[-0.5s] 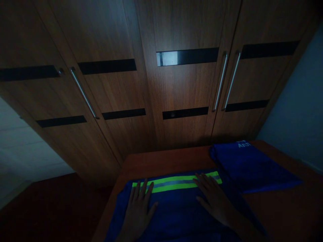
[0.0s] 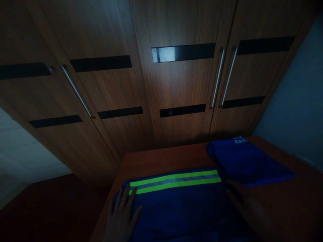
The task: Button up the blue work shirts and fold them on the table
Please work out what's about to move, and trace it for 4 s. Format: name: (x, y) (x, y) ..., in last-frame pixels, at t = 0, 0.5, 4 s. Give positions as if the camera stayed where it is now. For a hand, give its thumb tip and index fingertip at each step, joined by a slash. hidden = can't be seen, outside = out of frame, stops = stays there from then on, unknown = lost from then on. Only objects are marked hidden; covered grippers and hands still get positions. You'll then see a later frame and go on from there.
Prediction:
blue work shirt with reflective stripe: (175, 206) (176, 207) (166, 203)
left hand: (139, 206)/(135, 188) (190, 237)/(189, 206) (145, 207)/(144, 188)
right hand: (229, 193)/(227, 183) (231, 187)/(225, 187) (174, 205)/(177, 184)

